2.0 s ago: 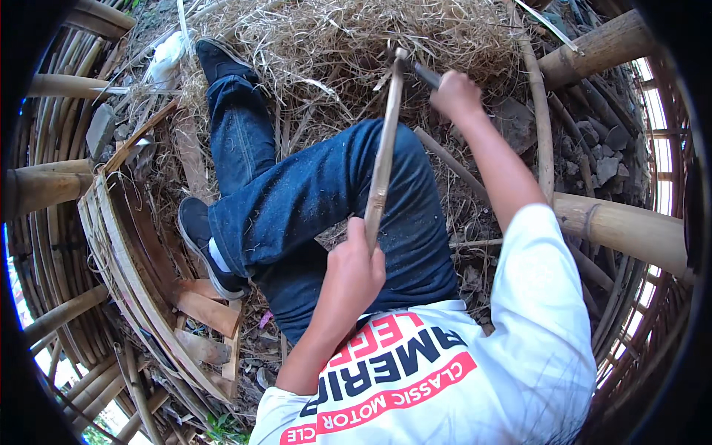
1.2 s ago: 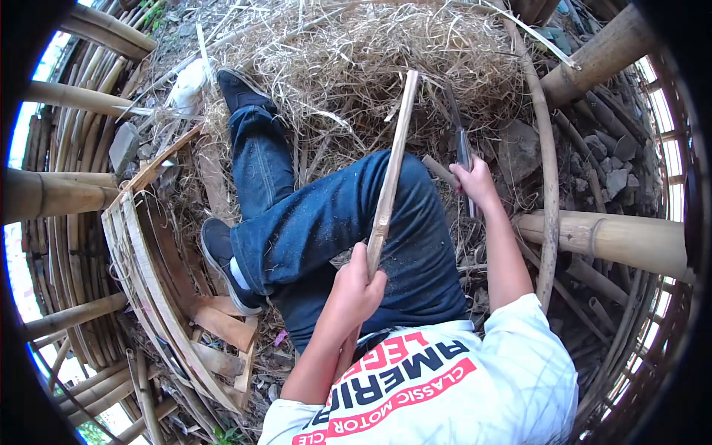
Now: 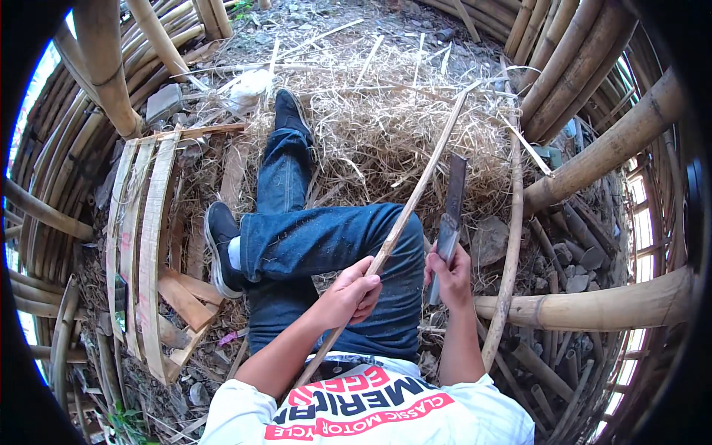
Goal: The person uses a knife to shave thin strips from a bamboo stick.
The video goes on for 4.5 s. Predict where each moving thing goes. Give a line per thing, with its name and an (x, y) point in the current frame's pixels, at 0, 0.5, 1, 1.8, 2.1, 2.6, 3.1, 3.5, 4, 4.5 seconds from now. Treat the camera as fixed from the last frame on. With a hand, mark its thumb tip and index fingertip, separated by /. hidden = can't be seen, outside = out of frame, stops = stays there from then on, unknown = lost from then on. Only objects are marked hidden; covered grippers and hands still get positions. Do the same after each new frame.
long split bamboo strip: (384, 254) (384, 264) (381, 262) (379, 271) (376, 269) (378, 273) (377, 272) (368, 258) (369, 261) (374, 265)
metal-handled knife: (449, 225) (426, 221) (424, 227) (443, 205) (443, 201) (453, 209) (435, 206) (429, 220) (415, 223) (441, 194)
left hand: (381, 273)/(377, 277) (384, 273)/(389, 276) (391, 276)/(384, 272) (378, 281)/(374, 282) (378, 276)/(374, 278) (379, 277)/(375, 281) (378, 277)/(372, 280) (368, 267)/(363, 266) (369, 269)/(364, 268) (371, 274)/(366, 271)
right hand: (430, 250)/(433, 250) (430, 239)/(444, 241) (435, 240)/(440, 243) (445, 226)/(450, 227) (445, 217)/(449, 220) (451, 226)/(454, 229) (440, 225)/(441, 228) (438, 235)/(440, 237) (431, 237)/(435, 241) (446, 212)/(451, 214)

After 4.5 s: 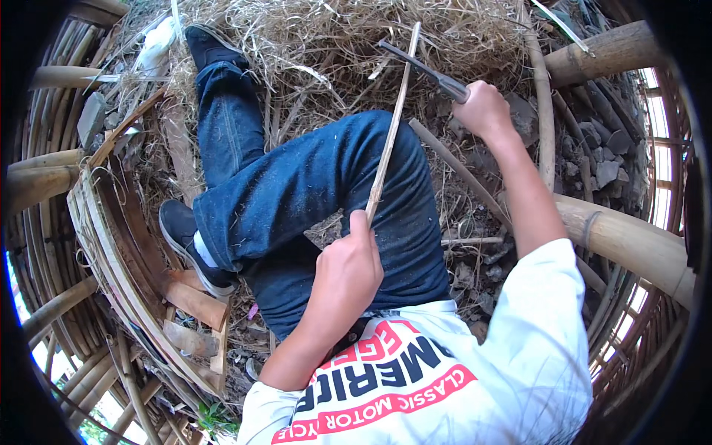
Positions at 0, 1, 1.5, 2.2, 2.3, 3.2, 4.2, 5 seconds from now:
long split bamboo strip: (369, 214) (365, 210) (365, 209) (370, 218) (367, 218) (381, 223) (372, 221) (373, 220)
metal-handled knife: (438, 78) (457, 118) (412, 114) (455, 79) (452, 86) (429, 112) (456, 63) (426, 122)
left hand: (368, 228)/(361, 225) (368, 224)/(358, 225) (368, 224)/(358, 224) (374, 231)/(362, 230) (374, 230)/(360, 228) (387, 236)/(373, 238) (375, 233)/(363, 236) (377, 237)/(365, 232)
right hand: (451, 102)/(458, 102) (453, 129)/(459, 134) (434, 125)/(437, 124) (460, 103)/(467, 106) (452, 113)/(461, 119) (457, 128)/(462, 128) (463, 82)/(469, 82) (442, 133)/(451, 137)

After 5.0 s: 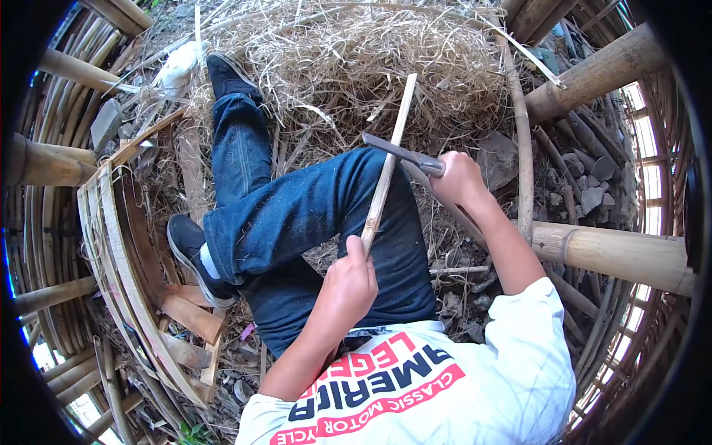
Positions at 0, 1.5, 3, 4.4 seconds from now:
long split bamboo strip: (367, 240) (372, 246) (349, 229) (171, 319)
metal-handled knife: (416, 159) (452, 131) (431, 162) (439, 256)
left hand: (370, 255)/(360, 251) (373, 261)/(364, 250) (344, 227)/(365, 235) (551, 161)/(540, 135)
right hand: (430, 168)/(438, 171) (455, 148)/(463, 151) (409, 186)/(419, 199) (435, 194)/(436, 194)

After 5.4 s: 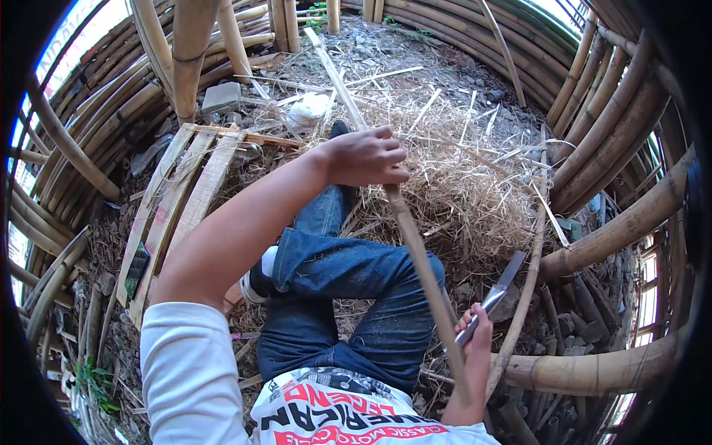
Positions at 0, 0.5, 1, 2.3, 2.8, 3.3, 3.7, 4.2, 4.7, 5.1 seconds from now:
long split bamboo strip: (392, 191) (379, 219) (349, 245) (362, 280) (367, 311) (365, 316) (381, 309) (388, 294) (386, 302) (383, 310)
metal-handled knife: (494, 296) (462, 307) (377, 280) (390, 303) (350, 352) (359, 359) (361, 348) (378, 331) (382, 332) (383, 336)
left hand: (388, 176)/(390, 173) (380, 201)/(383, 199) (344, 214)/(333, 218) (307, 339)/(298, 351) (327, 368)/(316, 362) (333, 372)/(318, 363) (343, 362)/(329, 354) (349, 341)/(341, 334) (375, 355)/(350, 342) (356, 355)/(347, 346)
right hand: (476, 300)/(473, 308) (430, 352)/(428, 342) (337, 299)/(351, 300) (363, 335)/(376, 335) (363, 365)/(372, 363) (369, 368)/(378, 369) (379, 361)/(387, 360) (391, 351)/(397, 352) (394, 347)/(401, 351) (408, 345)/(414, 346)

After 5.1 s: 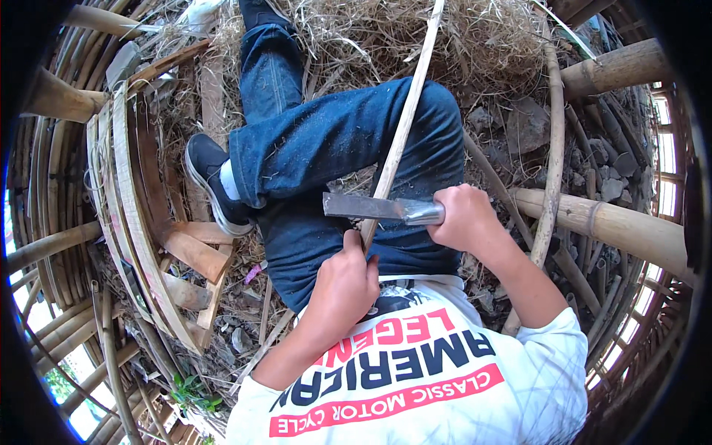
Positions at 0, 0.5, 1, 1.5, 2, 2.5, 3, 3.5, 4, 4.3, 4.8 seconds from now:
long split bamboo strip: (386, 180) (372, 174) (373, 156) (391, 160) (381, 160) (368, 151) (381, 187) (355, 167) (351, 138) (373, 133) (340, 145)
metal-handled knife: (400, 210) (399, 193) (393, 187) (454, 104) (402, 187) (401, 172) (417, 159) (503, 52) (380, 167) (401, 159) (399, 111)
left hand: (374, 254)/(359, 247) (364, 255)/(347, 248) (366, 247)/(343, 243) (381, 259)/(358, 254) (379, 263)/(360, 251) (371, 255)/(349, 246) (369, 259)/(356, 259) (356, 257)/(336, 254) (371, 249)/(343, 248) (375, 267)/(350, 251) (354, 261)/(331, 248)
right hand: (436, 215)/(444, 212) (441, 176)/(450, 165) (434, 191)/(442, 187) (468, 136)/(477, 137) (436, 184)/(442, 173) (445, 178)/(451, 172) (458, 169)/(466, 161) (513, 81)/(522, 82) (403, 194)/(431, 177) (426, 160)/(449, 151) (428, 106)/(434, 96)

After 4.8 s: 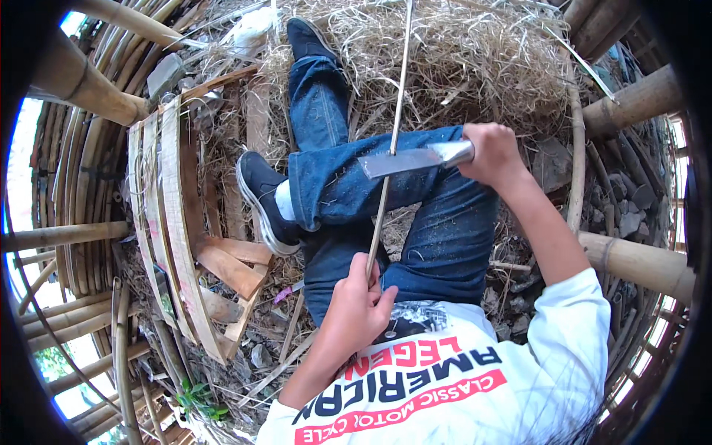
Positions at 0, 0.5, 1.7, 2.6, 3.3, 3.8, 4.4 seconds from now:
long split bamboo strip: (386, 187) (379, 179) (431, 168) (444, 149) (381, 131) (397, 120) (415, 96)
metal-handled knife: (436, 156) (398, 182) (494, 41) (473, 73) (466, 67) (454, 75) (446, 75)
left hand: (392, 290)/(373, 278) (387, 284)/(365, 274) (412, 303)/(391, 293) (397, 326)/(376, 315) (379, 299)/(356, 280) (384, 291)/(377, 263) (382, 288)/(389, 259)
right hand: (462, 152)/(467, 143) (444, 159)/(451, 150) (508, 66)/(516, 68) (502, 79)/(507, 80) (465, 93)/(476, 97) (441, 108)/(444, 106) (435, 105)/(438, 103)

